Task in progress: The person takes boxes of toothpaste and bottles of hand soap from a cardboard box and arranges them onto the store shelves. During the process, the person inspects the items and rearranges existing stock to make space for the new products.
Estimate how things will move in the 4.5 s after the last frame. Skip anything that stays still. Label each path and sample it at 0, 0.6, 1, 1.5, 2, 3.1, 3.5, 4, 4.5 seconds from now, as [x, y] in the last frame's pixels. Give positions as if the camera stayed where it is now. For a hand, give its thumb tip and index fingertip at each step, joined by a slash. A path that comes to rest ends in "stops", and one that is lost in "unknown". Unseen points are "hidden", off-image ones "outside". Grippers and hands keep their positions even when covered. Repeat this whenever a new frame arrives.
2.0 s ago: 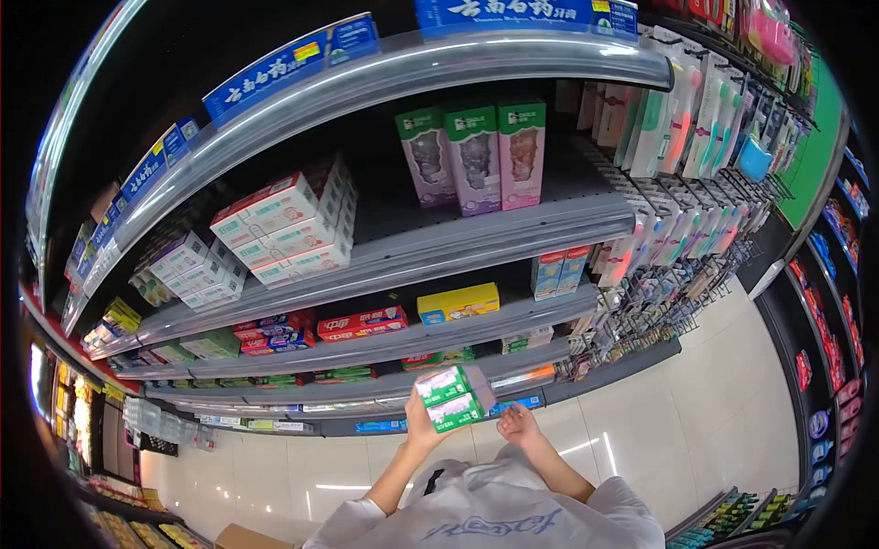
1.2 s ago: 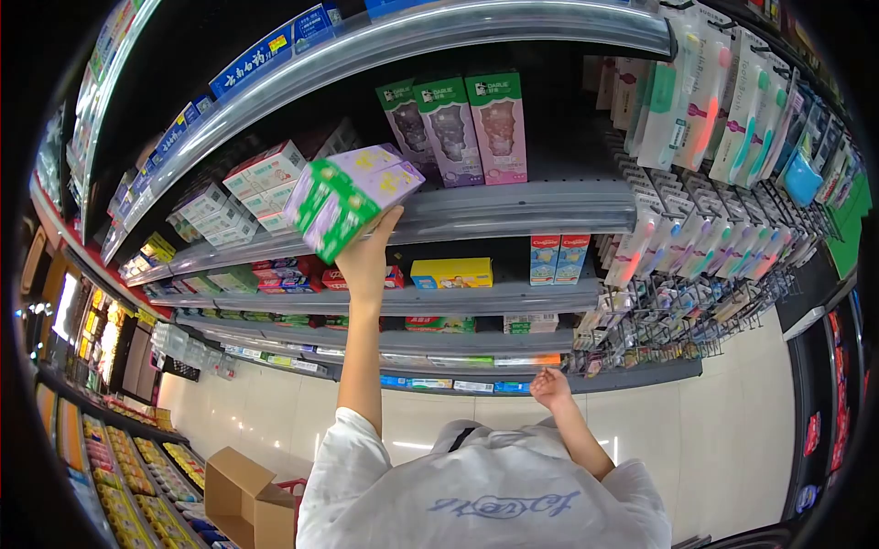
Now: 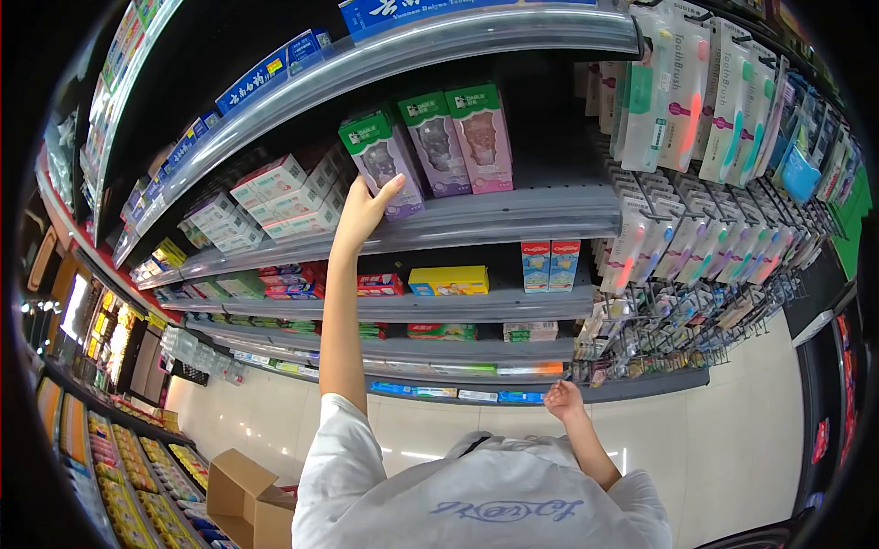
left hand: [401, 177]/[393, 171] [400, 173]/[394, 182] [395, 171]/[388, 174] [379, 170]/[375, 163] [379, 172]/[386, 178] [378, 173]/[387, 184] [380, 169]/[386, 183] [384, 169]/[388, 176] [324, 211]/[296, 148]

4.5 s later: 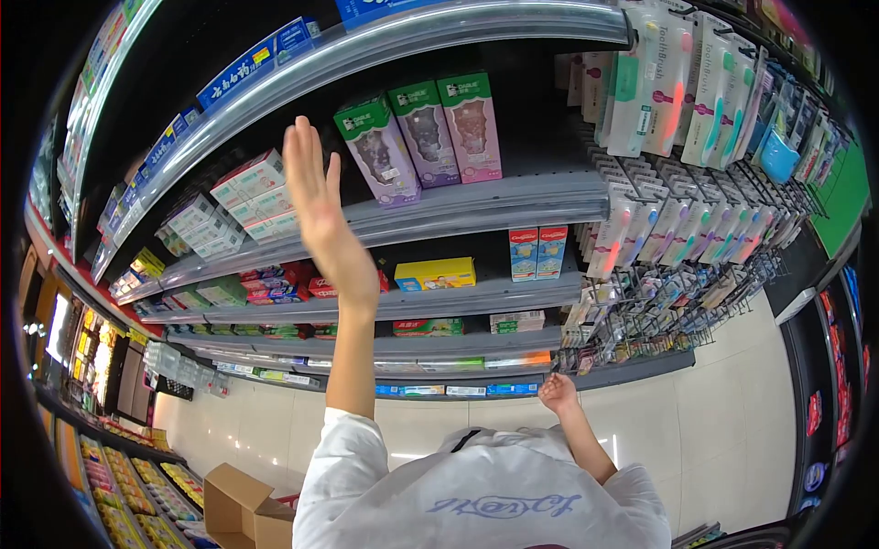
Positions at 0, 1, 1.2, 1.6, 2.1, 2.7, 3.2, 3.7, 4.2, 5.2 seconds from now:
pink pump bottle with green top: hidden hidden hidden hidden hidden hidden hidden [266, 540] [266, 540] [286, 539]
left hand: [326, 194]/[291, 133] [313, 512]/[296, 478] [393, 378]/[400, 363] [419, 494]/[423, 491] [381, 522]/[387, 517] outside outside outside/[253, 546] [254, 544]/[261, 545] [288, 539]/[288, 541]
right hand: [556, 373]/[555, 375] [546, 376]/[546, 379] [532, 379]/[533, 381] [510, 399]/[511, 401] [454, 465]/[454, 468] [383, 516]/[382, 520] [299, 510]/[298, 512] [283, 473]/[280, 475] [308, 491]/[305, 493] [302, 520]/[306, 521]

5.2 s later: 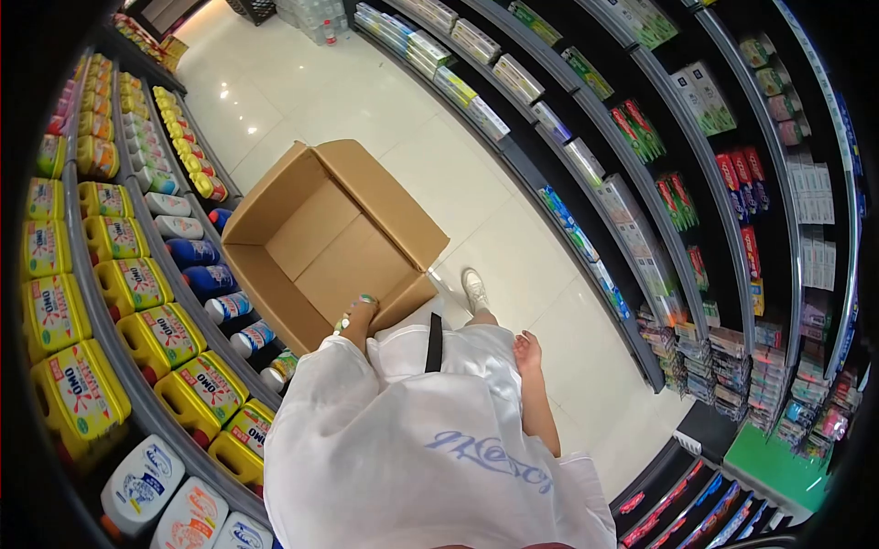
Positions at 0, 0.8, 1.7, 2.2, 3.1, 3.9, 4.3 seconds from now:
pink pump bottle with green top: [367, 301] [368, 297] [384, 254] [499, 317] [636, 337] [687, 360] [707, 331]
pink pump bottle with green top: hidden hidden [367, 265] [467, 286] [632, 321] [683, 339] [706, 308]
left hand: [377, 304]/[361, 301] [371, 302]/[364, 303] [372, 268]/[365, 265] [480, 320]/[473, 312] [641, 329]/[641, 316] [687, 355]/[687, 341] [711, 319]/[708, 311]
right hand: [528, 331]/[522, 330] [512, 334]/[507, 333] [496, 287]/[487, 287] [530, 311]/[504, 288] [646, 337]/[639, 324] [695, 370]/[691, 356] [713, 336]/[709, 325]

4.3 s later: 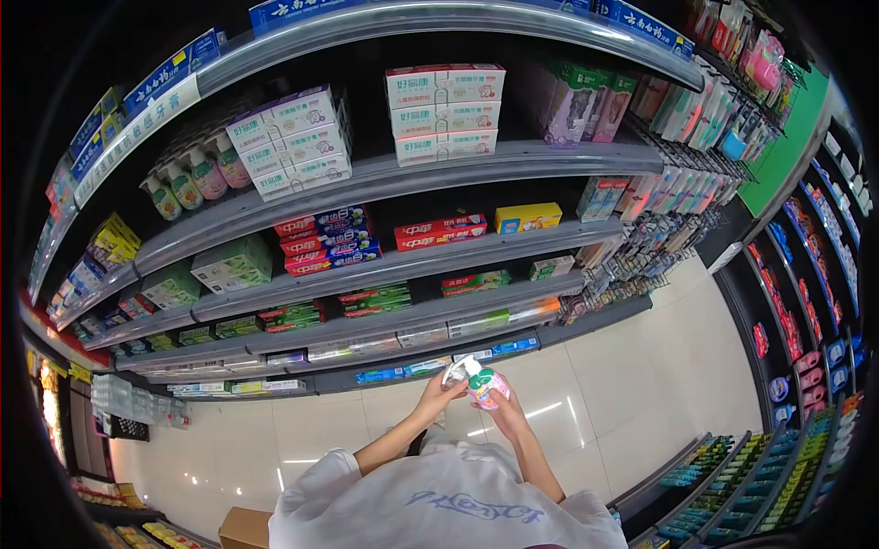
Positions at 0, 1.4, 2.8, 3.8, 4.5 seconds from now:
pink pump bottle with green top: [488, 387] [492, 451] [301, 355] [226, 177] [224, 176]
pink pump bottle with green top: [457, 373] [418, 467] [185, 201] [210, 187] [206, 188]
left hand: [465, 383]/[465, 370] [396, 451]/[418, 454] [177, 221]/[157, 204] [190, 195]/[177, 179] [190, 197]/[168, 179]
right hand: [492, 390]/[487, 373] [504, 448]/[491, 447] [289, 359]/[288, 340] [206, 190]/[215, 160] [210, 196]/[214, 160]

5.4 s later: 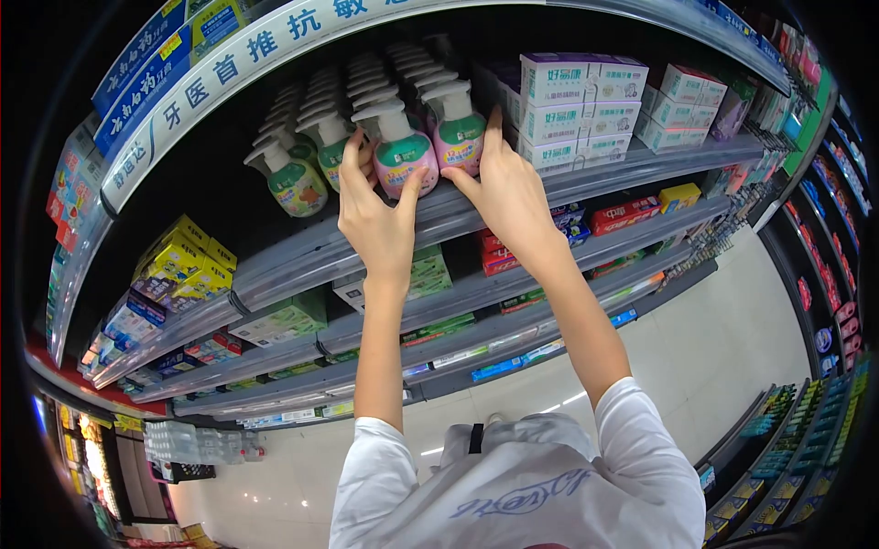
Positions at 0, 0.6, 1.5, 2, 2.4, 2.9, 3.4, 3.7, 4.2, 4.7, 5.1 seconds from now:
left hand: [424, 167]/[360, 133] [425, 168]/[364, 136] [384, 197]/[354, 183] [494, 438]/[493, 432] [500, 490]/[497, 488] outside outside outside outside outside outside
right hand: [451, 174]/[502, 107] [454, 173]/[505, 111] [591, 397]/[589, 388] [621, 415]/[620, 411] [588, 417]/[586, 416] [587, 453]/[585, 451] [603, 471]/[604, 467] [577, 516]/[578, 510] [573, 527]/[574, 523] [574, 535]/[576, 531] [575, 539]/[577, 534]

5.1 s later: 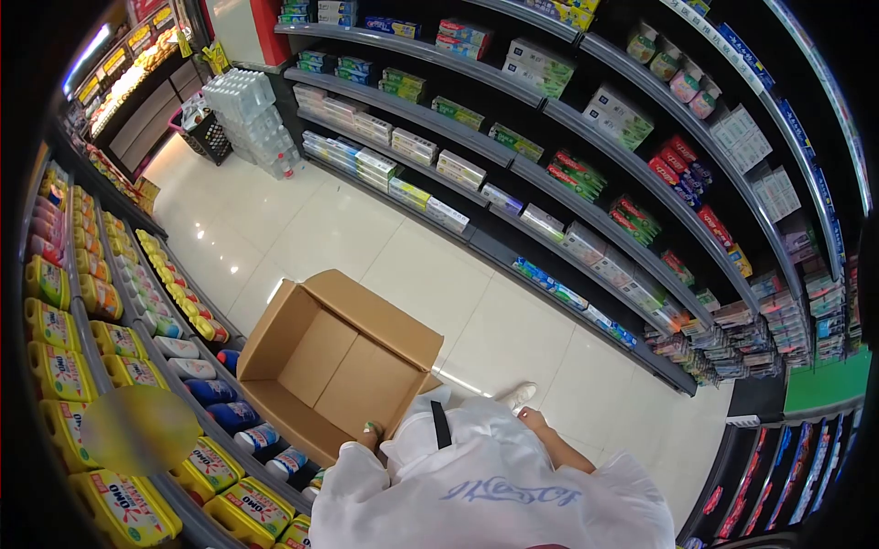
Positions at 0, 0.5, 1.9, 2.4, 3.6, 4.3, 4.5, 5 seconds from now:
green pump bottle with fruit label: [374, 431] [366, 402] [618, 315] [662, 248] [639, 138] [674, 66] stops
green pump bottle with fruit label: hidden hidden [620, 319] [659, 235] [655, 31] [650, 38] stops
left hand: [374, 415]/[369, 419] [366, 406]/[360, 412] [602, 315]/[595, 316] [650, 262]/[642, 238] [648, 48]/[646, 33] stops
right hand: [517, 415]/[518, 415] [512, 405]/[514, 404] [617, 320]/[613, 307] [680, 254]/[663, 244] [638, 131]/[646, 130] [666, 63]/[694, 52] [661, 65]/[679, 48] [676, 62]/[682, 49]

